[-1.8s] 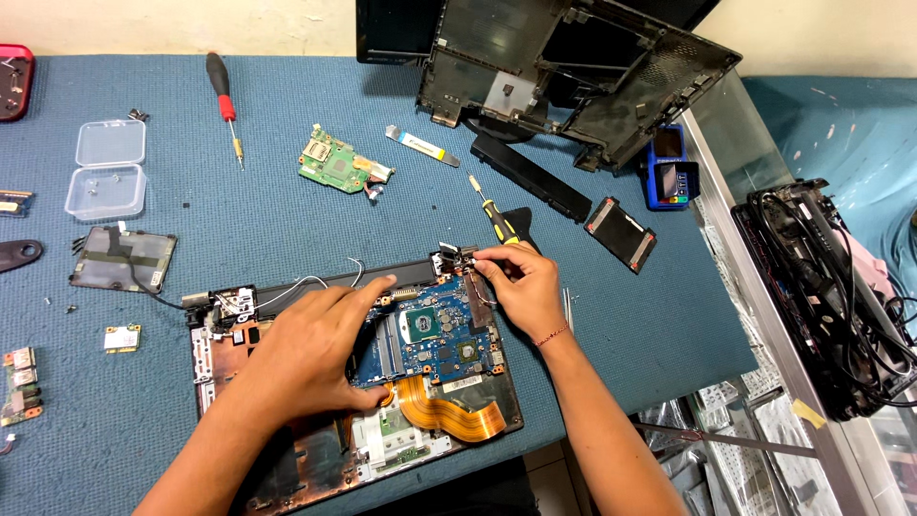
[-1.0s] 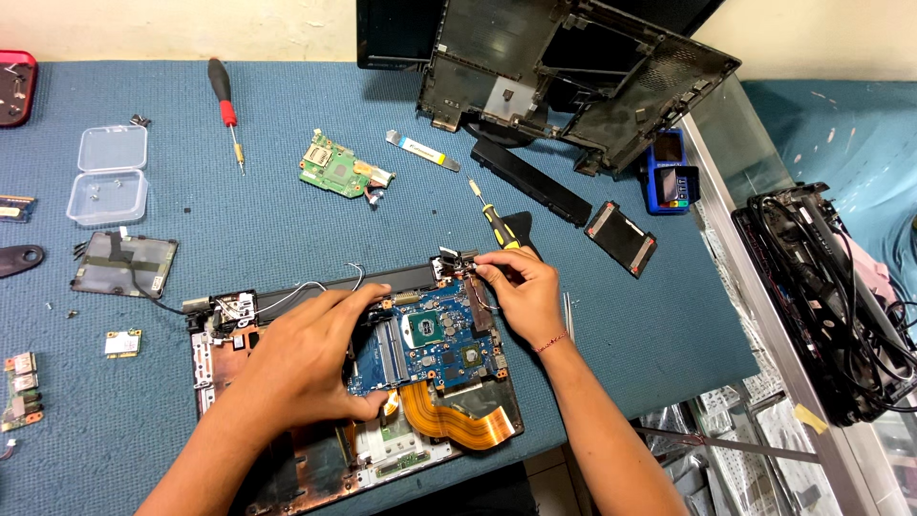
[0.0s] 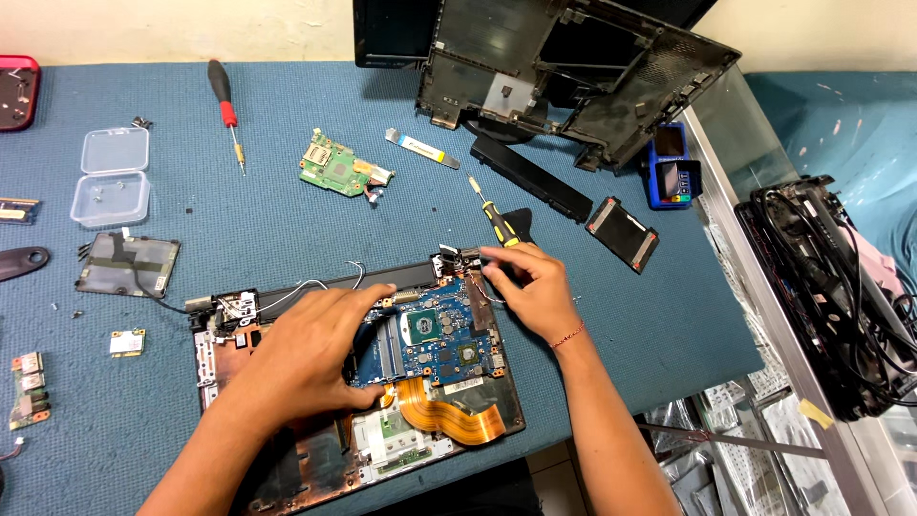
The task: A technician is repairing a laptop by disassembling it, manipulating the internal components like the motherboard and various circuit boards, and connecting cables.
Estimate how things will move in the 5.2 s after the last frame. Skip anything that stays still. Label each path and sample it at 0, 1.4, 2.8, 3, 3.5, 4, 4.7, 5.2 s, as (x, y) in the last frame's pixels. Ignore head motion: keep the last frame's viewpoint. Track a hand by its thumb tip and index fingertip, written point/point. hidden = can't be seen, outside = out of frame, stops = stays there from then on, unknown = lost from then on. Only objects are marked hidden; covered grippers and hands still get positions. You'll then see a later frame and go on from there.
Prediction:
right hand: (485, 271)/(481, 250) (480, 261)/(481, 257) (486, 259)/(476, 255) (484, 262)/(476, 258) (479, 266)/(472, 260) (480, 263)/(477, 261) (483, 266)/(477, 265) (481, 273)/(473, 270)

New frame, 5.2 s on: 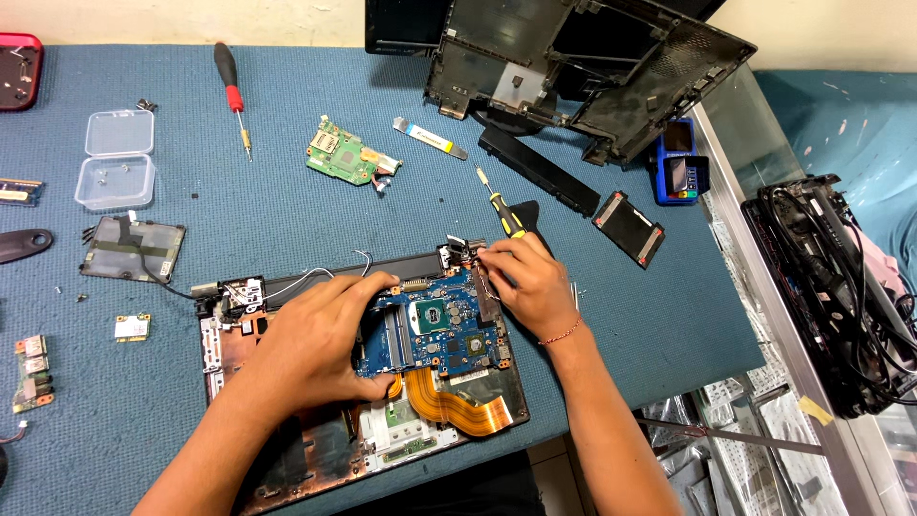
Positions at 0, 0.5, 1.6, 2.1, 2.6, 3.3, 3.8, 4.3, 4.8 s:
blue motherboard with orange ribbon cable: (427, 328) (425, 327) (424, 328) (430, 327) (428, 326) (428, 325) (402, 268) stops
opened laptop chassis: (364, 373) (364, 373) (364, 373) (364, 373) (364, 373) (364, 373) (366, 376) (353, 319) (347, 314)
thin red and white wire: (484, 281) (484, 281) (493, 286) (503, 295) (503, 295) (503, 295) (503, 295) (503, 295) (499, 252)
left hand: (384, 383)/(392, 276) (383, 380)/(391, 274) (380, 385)/(389, 276) (381, 387)/(394, 279) (378, 383)/(395, 282) (375, 387)/(392, 282) (259, 443)/(171, 392) (235, 386)/(168, 333) (252, 370)/(186, 321)
right hand: (489, 264)/(481, 261) (494, 265)/(482, 261) (524, 312)/(518, 306) (504, 372)/(501, 320) (510, 366)/(501, 317) (514, 362)/(501, 316) (509, 387)/(513, 350) (500, 329)/(500, 304) (521, 271)/(517, 246)

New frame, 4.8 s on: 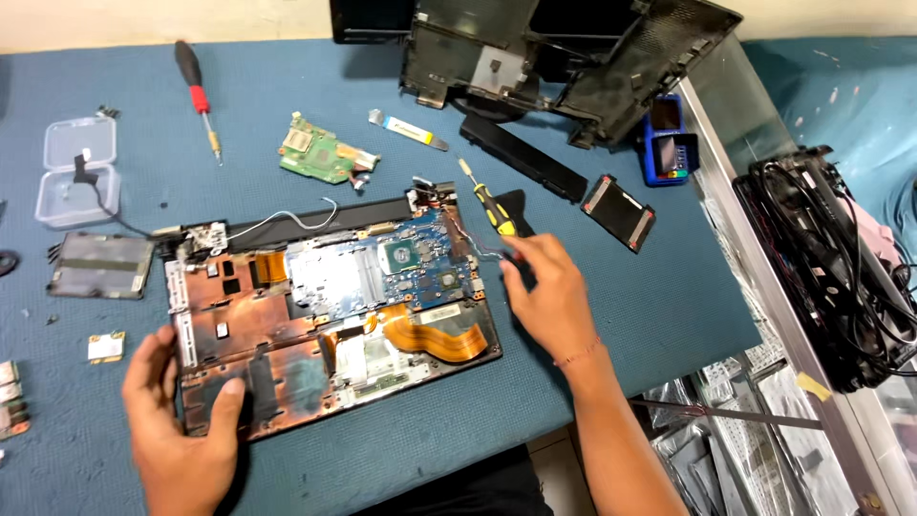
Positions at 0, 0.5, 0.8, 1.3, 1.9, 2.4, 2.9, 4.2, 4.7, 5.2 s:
thin red and white wire: (476, 248) (474, 231) (484, 224) (499, 210) (508, 209) (501, 219) (508, 230) (510, 240) stops
left hand: (231, 383)/(157, 338) (234, 381)/(142, 342) (450, 342)/(457, 298) (458, 305)/(456, 271) (454, 243)/(453, 216) (461, 250)/(461, 234) (473, 299)/(477, 234) (467, 283)/(448, 252) (462, 245)/(451, 233) (462, 244)/(453, 240)
right hand: (507, 263)/(500, 238) (491, 252)/(478, 246) (493, 249)/(487, 238) (495, 247)/(490, 244) (507, 235)/(503, 234) (497, 249)/(493, 251) (491, 257)/(479, 251) (507, 257)/(477, 244) (508, 256)/(484, 246) (488, 252)/(481, 247)

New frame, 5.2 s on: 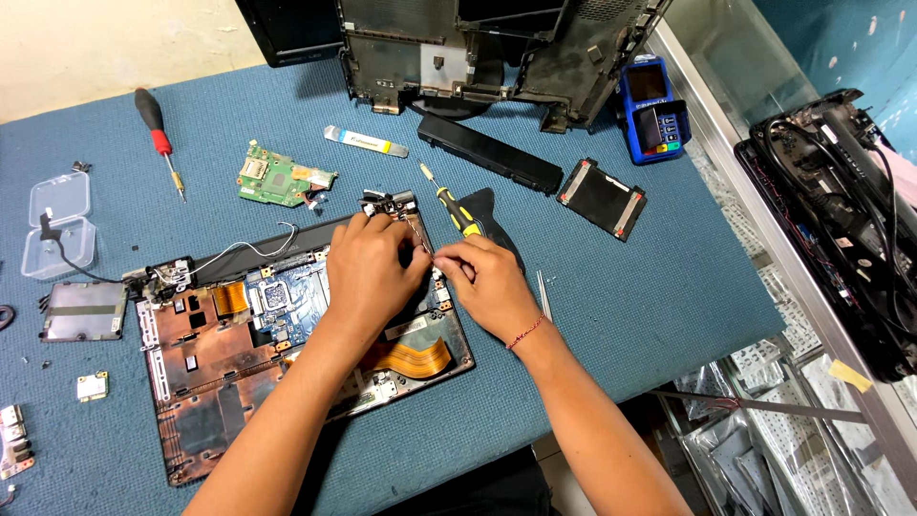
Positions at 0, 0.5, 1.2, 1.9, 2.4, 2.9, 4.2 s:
thin red and white wire: (433, 258) (426, 252) (439, 264) (448, 290) (442, 309) (445, 300) (442, 276)
left hand: (421, 253)/(411, 250) (421, 251)/(419, 248) (433, 314)/(433, 256) (423, 323)/(428, 236) (430, 311)/(424, 231) (403, 295)/(397, 211) (395, 283)/(382, 202)
right hand: (443, 259)/(435, 255) (442, 260)/(426, 257) (456, 273)/(441, 266) (454, 300)/(445, 289) (450, 316)/(444, 310) (457, 311)/(451, 307) (462, 291)/(449, 283)

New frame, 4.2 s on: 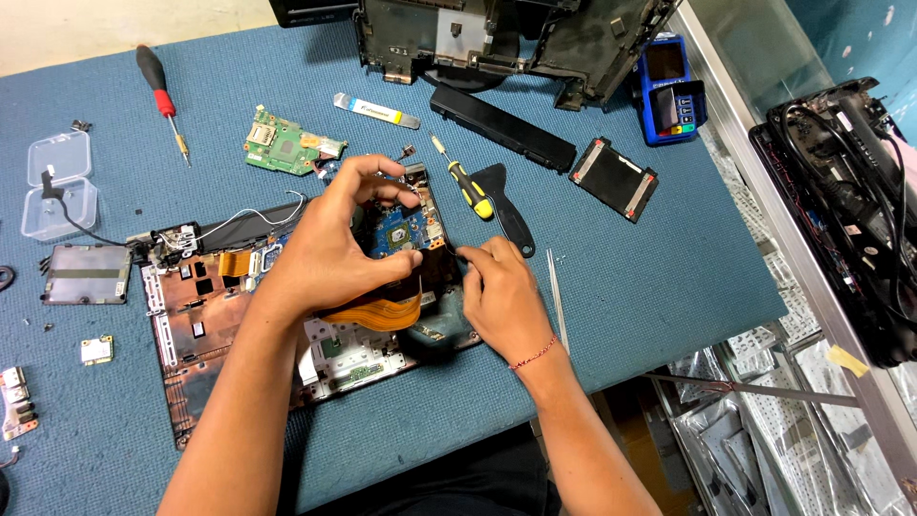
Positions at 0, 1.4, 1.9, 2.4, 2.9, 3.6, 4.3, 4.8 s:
blue motherboard with orange ribbon cable: (355, 241) (345, 233) (342, 235) (341, 237) stops
thin red and white wire: (453, 251) (450, 243) (447, 256) (454, 280) hidden hidden hidden (449, 290)
left hand: (410, 254)/(400, 169) (407, 229)/(404, 159) (407, 233)/(407, 168) stops
right hand: (472, 266)/(459, 257) (458, 249)/(449, 245) (454, 267)/(449, 264) (458, 283)/(453, 280) (455, 284)/(457, 287) (457, 285)/(453, 285) (460, 279)/(463, 281) (453, 294)/(446, 294)

